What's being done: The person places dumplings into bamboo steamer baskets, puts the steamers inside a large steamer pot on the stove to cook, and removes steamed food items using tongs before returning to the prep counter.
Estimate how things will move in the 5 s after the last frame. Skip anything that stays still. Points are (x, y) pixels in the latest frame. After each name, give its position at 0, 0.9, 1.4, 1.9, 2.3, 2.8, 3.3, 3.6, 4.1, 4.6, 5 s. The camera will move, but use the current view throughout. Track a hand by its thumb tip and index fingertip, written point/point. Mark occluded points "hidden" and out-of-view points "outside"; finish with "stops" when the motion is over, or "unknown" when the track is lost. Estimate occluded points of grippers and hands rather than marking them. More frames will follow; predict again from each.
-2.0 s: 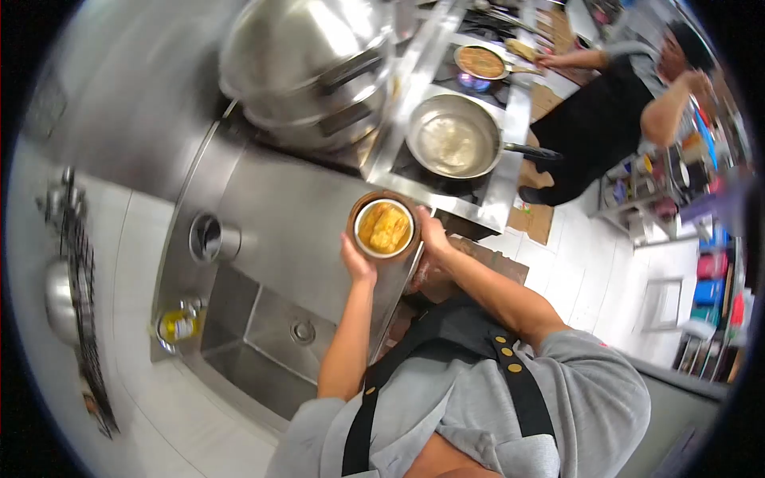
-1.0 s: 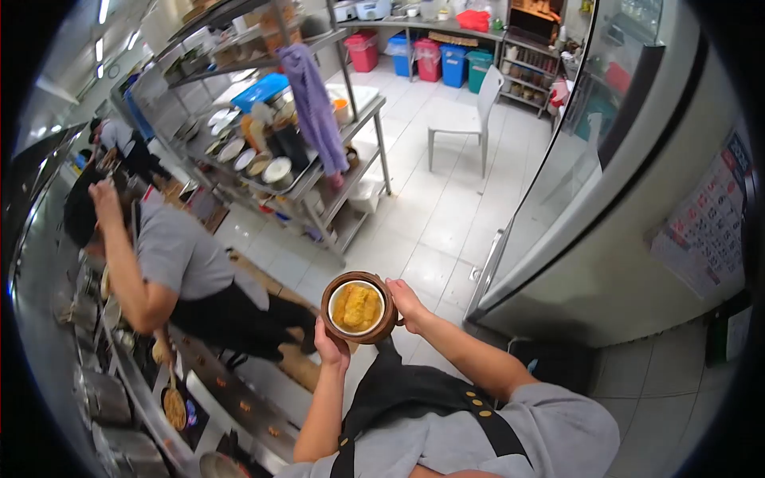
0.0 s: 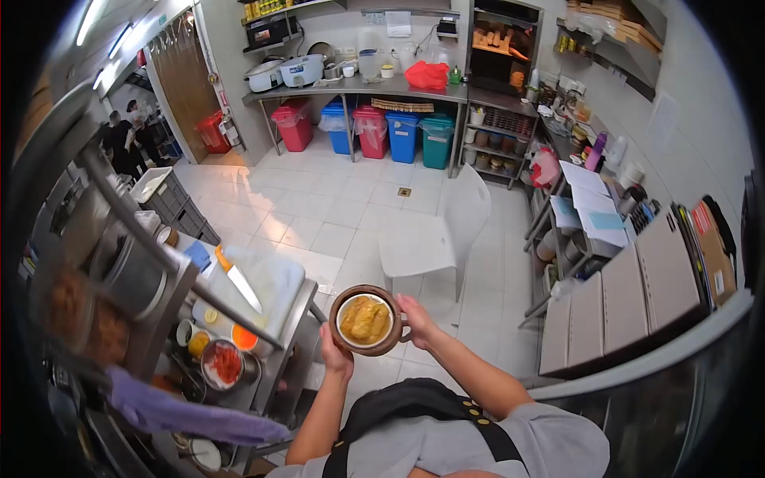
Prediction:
bamboo steamer with dish of yellow rolls: (365, 320) (298, 182) (254, 179) (202, 219) (184, 253) (186, 257) (180, 247) (196, 251) (191, 239) (135, 236) (117, 267)
left hand: (323, 324)/(336, 318) (270, 189)/(282, 184) (237, 189)/(242, 185) (193, 234)/(195, 233) (185, 262)/(184, 264) (200, 246)/(192, 259) (193, 232)/(184, 246) (209, 234)/(203, 250) (203, 220)/(193, 236) (146, 228)/(137, 240) (125, 260)/(119, 270)
right hand: (397, 295)/(392, 301) (311, 160)/(311, 171) (258, 160)/(260, 169) (197, 200)/(200, 211) (172, 239)/(177, 249) (183, 244)/(173, 255) (182, 232)/(166, 246) (196, 236)/(179, 251) (193, 227)/(176, 242) (139, 220)/(128, 232) (120, 254)/(112, 264)

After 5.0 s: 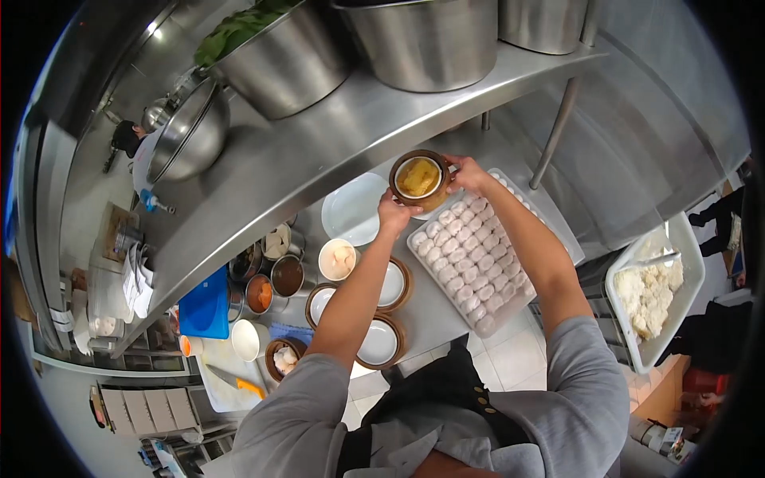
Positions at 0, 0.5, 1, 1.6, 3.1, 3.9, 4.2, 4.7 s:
bamboo dumpling steamer basket: (286, 358) (286, 358) (286, 358) (286, 362) (284, 346) (284, 346) (284, 346) (295, 342)
paper cup of dumplings: (338, 259) (338, 259) (326, 245) (272, 403) hidden (268, 380) stops
metal tongs: hidden hidden hidden hidden hidden (213, 416) (311, 409) (297, 396)
left hand: (417, 211)/(401, 188) (356, 231)/(351, 224) (309, 263)/(307, 264) (260, 416)/(265, 418) (130, 445)/(136, 446) (213, 444)/(220, 438) (240, 395)/(238, 388) (273, 326)/(275, 320)
right hand: (449, 191)/(438, 160) (452, 174)/(444, 153) (380, 356)/(369, 358) (283, 344)/(285, 337) (191, 281)/(192, 276) (225, 428)/(221, 417) (315, 428)/(324, 419) (308, 421)/(308, 410)

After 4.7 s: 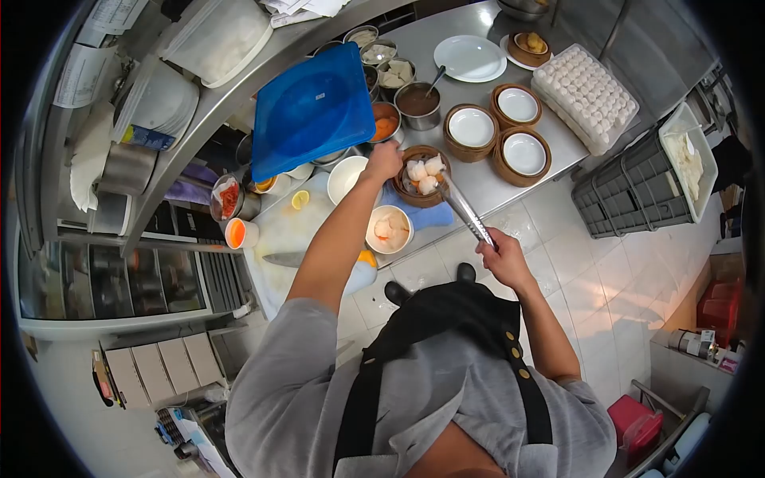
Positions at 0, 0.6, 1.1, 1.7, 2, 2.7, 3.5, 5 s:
metal tongs: (466, 213) (447, 211) (436, 201) (434, 196) (434, 199) (433, 204) (419, 201) (443, 203)
left hand: (399, 155)/(399, 150) (406, 182)/(401, 166) (413, 190)/(419, 174) (415, 192)/(421, 174) (415, 192)/(417, 173) (403, 171)/(406, 159) (404, 181)/(409, 167) (421, 190)/(419, 184)
right hand: (483, 247)/(478, 234) (467, 239)/(465, 229) (462, 226)/(461, 221) (457, 219)/(458, 218) (448, 228)/(449, 223) (441, 227)/(440, 237) (427, 225)/(428, 229) (454, 225)/(449, 226)

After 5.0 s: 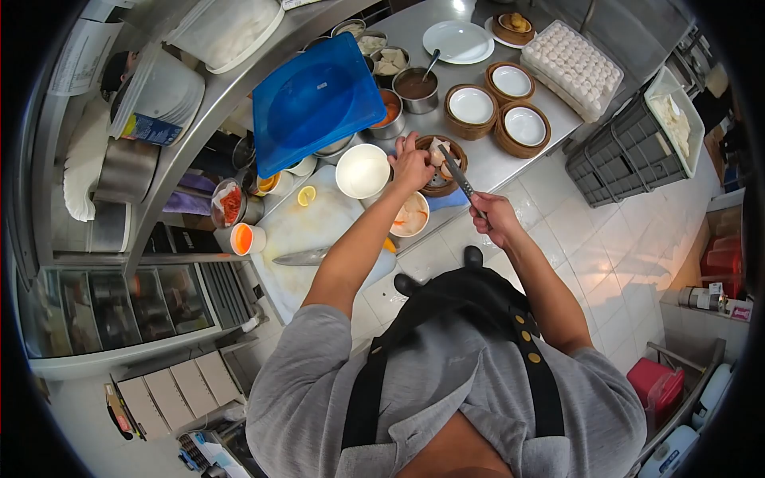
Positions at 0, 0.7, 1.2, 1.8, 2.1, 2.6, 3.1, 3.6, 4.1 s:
metal tongs: (459, 178) (480, 167) (481, 158) (496, 163) (491, 168) (429, 210) (428, 212) (463, 149) (459, 150)
white shrimp dumpling: (439, 151) (452, 135) (451, 138) (471, 140) (467, 145) (399, 212) (406, 222) hidden hidden
left hand: (431, 171)/(428, 164) (437, 145)/(444, 121) (446, 129)/(440, 129) (440, 124)/(436, 121) (434, 121)/(436, 120) (378, 190)/(387, 193) (379, 184)/(375, 177) (437, 153)/(428, 144) (428, 156)/(426, 141)
right hand: (472, 197)/(467, 199) (499, 193)/(496, 195) (494, 181)/(495, 172) (510, 185)/(508, 174) (514, 194)/(508, 181) (466, 215)/(457, 212) (454, 200)/(469, 201) (481, 148)/(498, 158) (473, 148)/(494, 159)

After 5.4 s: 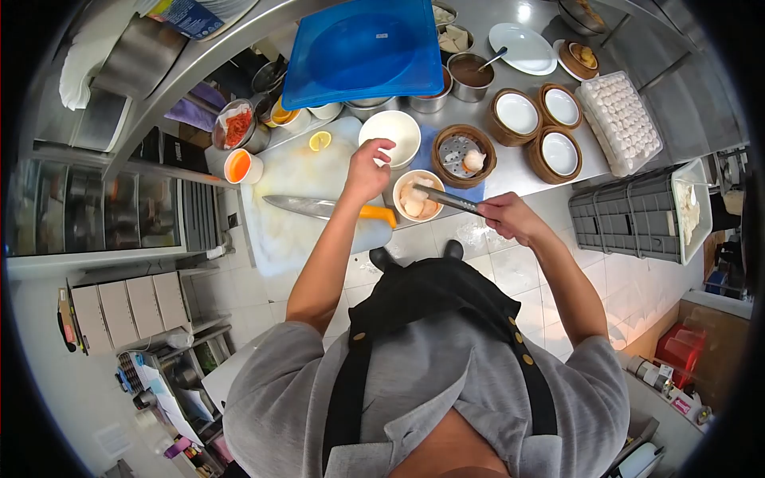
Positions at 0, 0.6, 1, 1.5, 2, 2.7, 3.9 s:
metal tongs: (451, 200) (503, 181) (500, 171) (501, 146) (495, 155) (465, 181) hidden
white shrimp dumpling: (475, 160) (475, 160) (474, 161) (478, 137) (468, 131) (432, 177) hidden
left hand: (385, 166)/(393, 148) (463, 162)/(484, 148) (447, 133)/(456, 123) (470, 139)/(478, 121) (434, 138)/(432, 116) (392, 200)/(382, 180) (312, 259)/(310, 241)
right hand: (480, 206)/(483, 218) (526, 190)/(534, 210) (519, 171)/(524, 189) (514, 153)/(523, 173) (509, 170)/(505, 172) (500, 184)/(491, 182) (213, 196)/(199, 176)

